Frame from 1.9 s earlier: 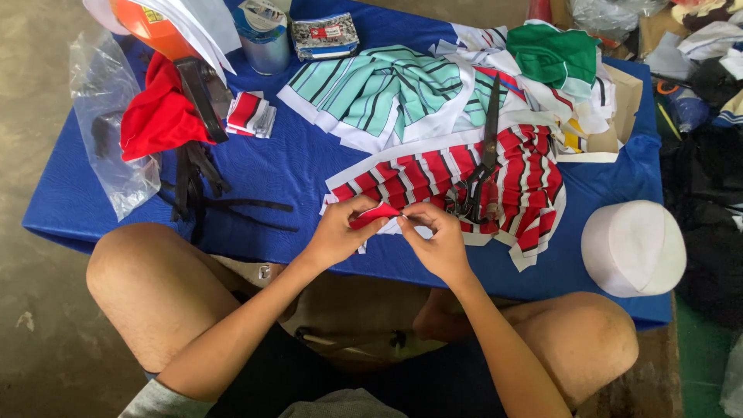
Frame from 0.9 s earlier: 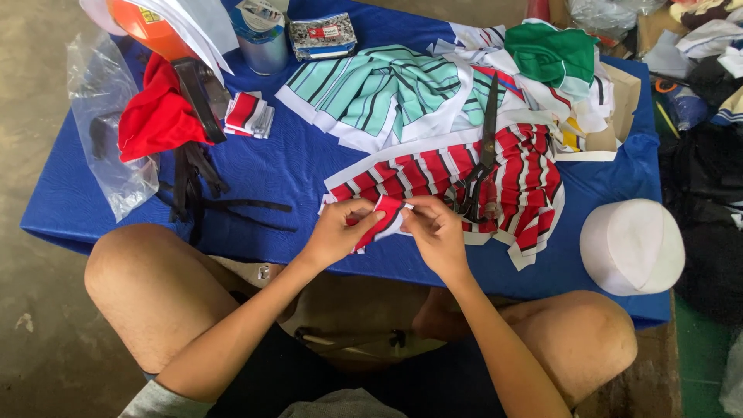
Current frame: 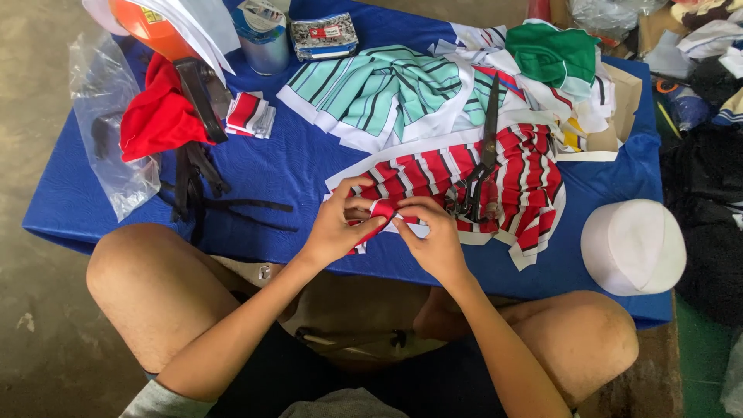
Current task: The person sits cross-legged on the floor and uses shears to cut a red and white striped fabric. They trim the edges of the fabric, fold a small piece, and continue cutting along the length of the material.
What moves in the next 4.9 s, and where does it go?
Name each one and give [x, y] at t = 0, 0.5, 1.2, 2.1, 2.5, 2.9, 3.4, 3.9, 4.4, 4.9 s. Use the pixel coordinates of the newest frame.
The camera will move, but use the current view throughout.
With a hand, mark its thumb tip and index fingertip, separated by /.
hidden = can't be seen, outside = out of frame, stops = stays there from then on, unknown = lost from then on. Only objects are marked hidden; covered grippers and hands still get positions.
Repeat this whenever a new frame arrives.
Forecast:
left hand: [385, 222]/[374, 183] [384, 216]/[382, 207] [379, 206]/[382, 204] [382, 222]/[370, 182] [382, 210]/[369, 180] [386, 218]/[389, 215] [379, 215]/[383, 221] [381, 214]/[369, 180] [384, 214]/[370, 178] [386, 220]/[381, 202]
right hand: [396, 216]/[396, 212] [400, 221]/[398, 214] [400, 217]/[397, 211] [395, 221]/[409, 189] [394, 222]/[395, 215] [401, 218]/[397, 214] [403, 210]/[401, 219] [387, 234]/[393, 211] [396, 217]/[391, 210] [396, 220]/[394, 212]

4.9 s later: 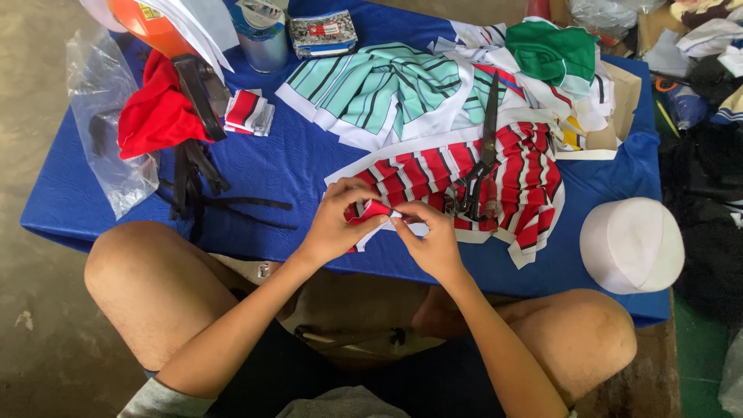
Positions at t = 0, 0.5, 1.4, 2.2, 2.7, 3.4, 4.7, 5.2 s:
left hand: [385, 218]/[380, 200] [380, 219]/[381, 213] [384, 209]/[378, 191] [370, 201]/[365, 202] [375, 205]/[377, 196] [382, 214]/[379, 193] [382, 209]/[385, 208] [381, 207]/[386, 216]
right hand: [396, 218]/[394, 210] [401, 213]/[397, 202] [393, 217]/[391, 209] [374, 238]/[380, 235] [403, 211]/[396, 197] [401, 210]/[397, 194] [398, 210]/[397, 211] [392, 215]/[391, 217]

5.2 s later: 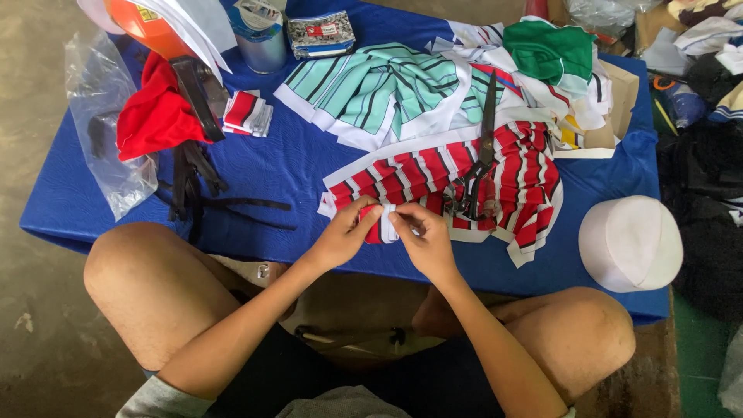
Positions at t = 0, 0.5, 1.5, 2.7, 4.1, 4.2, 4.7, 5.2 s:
left hand: [381, 207]/[385, 216] [386, 212]/[389, 214] [379, 203]/[379, 212] [377, 199]/[382, 200] [370, 201]/[372, 211] [379, 187]/[381, 218] [390, 224]/[385, 222] [385, 218]/[395, 203]
right hand: [391, 215]/[390, 217] [393, 211]/[393, 211] [391, 228]/[385, 216] [385, 226]/[390, 198] [382, 228]/[375, 224] [383, 227]/[379, 222] [390, 213]/[390, 209] [391, 212]/[396, 202]

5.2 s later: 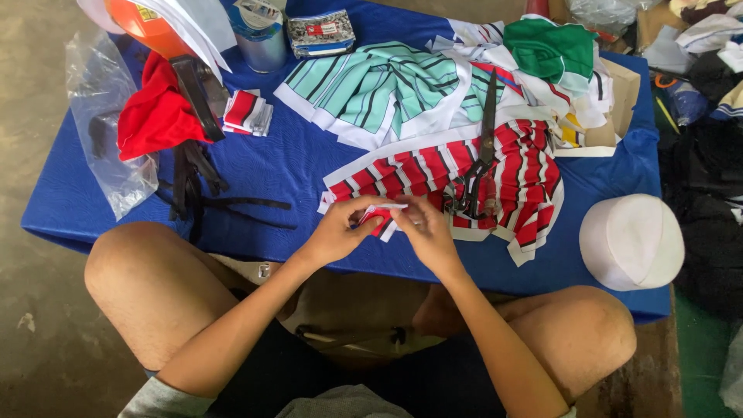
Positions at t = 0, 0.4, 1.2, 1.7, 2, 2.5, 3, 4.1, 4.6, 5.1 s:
small red and white fabric strip: [381, 218] [382, 219] [376, 221] [294, 114] [237, 104] [231, 106] [241, 106] stops
large black shears: [486, 151] [486, 151] [486, 151] [486, 151] [486, 151] [486, 151] [486, 151] [492, 154] [489, 157] [502, 135]
large red and white striped fabric: [457, 178] [457, 178] [457, 178] [457, 178] [457, 178] [457, 178] [457, 178] [462, 184] [444, 171] [437, 143]
left hand: [384, 218]/[394, 202] [379, 217]/[387, 207] [374, 215]/[377, 206] [342, 194]/[346, 194] [361, 217]/[370, 207] [371, 223]/[374, 214] [389, 221]/[389, 200] [359, 197]/[355, 190] [336, 111]/[338, 111] outside
right hand: [391, 211]/[395, 201] [391, 212]/[391, 207] [381, 219]/[388, 211] [297, 118]/[306, 112] [245, 107]/[244, 96] [240, 123]/[241, 114] [329, 152]/[333, 143] [470, 190]/[496, 188] [476, 177]/[467, 191] [496, 165]/[474, 181]

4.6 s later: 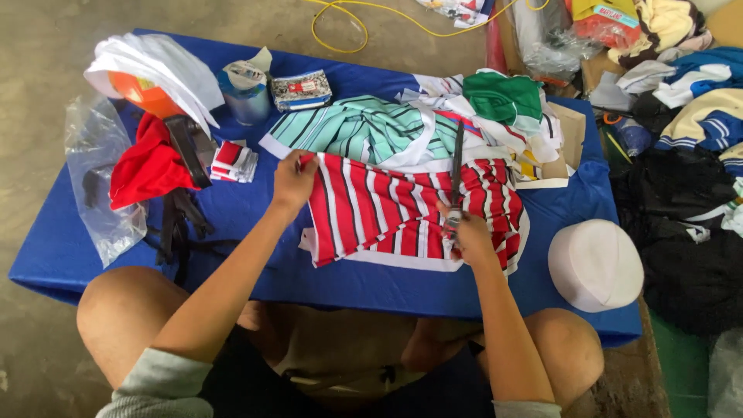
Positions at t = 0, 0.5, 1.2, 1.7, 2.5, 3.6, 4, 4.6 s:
large black shears: [455, 195] [459, 176] [450, 185] [449, 192] [389, 254] [344, 338] [351, 335] [355, 340]
large red and white striped fabric: [418, 209] [409, 184] [406, 189] [398, 186] [398, 187] [396, 191] [384, 192] [398, 193]
left hand: [316, 160]/[317, 159] [333, 66]/[303, 27] [360, 227]/[355, 192] [340, 231]/[325, 189] [312, 229]/[309, 235] [315, 254]/[319, 264] [314, 259]/[323, 258] [328, 274]/[330, 278]
right hand: [446, 213]/[440, 226] [457, 202]/[440, 216] [435, 242]/[431, 240] [441, 261]/[467, 241] [412, 273]/[390, 299] [370, 366]/[354, 396] [375, 365]/[360, 390] [372, 374]/[361, 396]

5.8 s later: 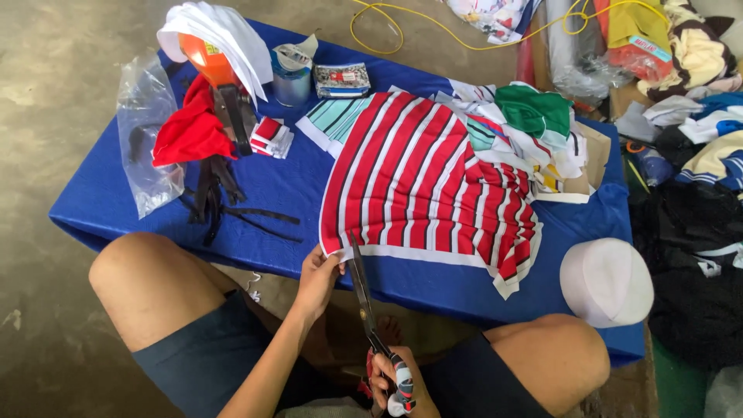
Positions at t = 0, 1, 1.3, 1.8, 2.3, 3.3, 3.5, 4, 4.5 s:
right hand: [370, 368]/[379, 372] [367, 362]/[373, 372] [373, 361]/[385, 371] [406, 376]/[401, 377] [365, 353]/[373, 371] [365, 360]/[380, 368] [363, 356]/[378, 372] [367, 355]/[374, 373] [374, 357]/[386, 375]

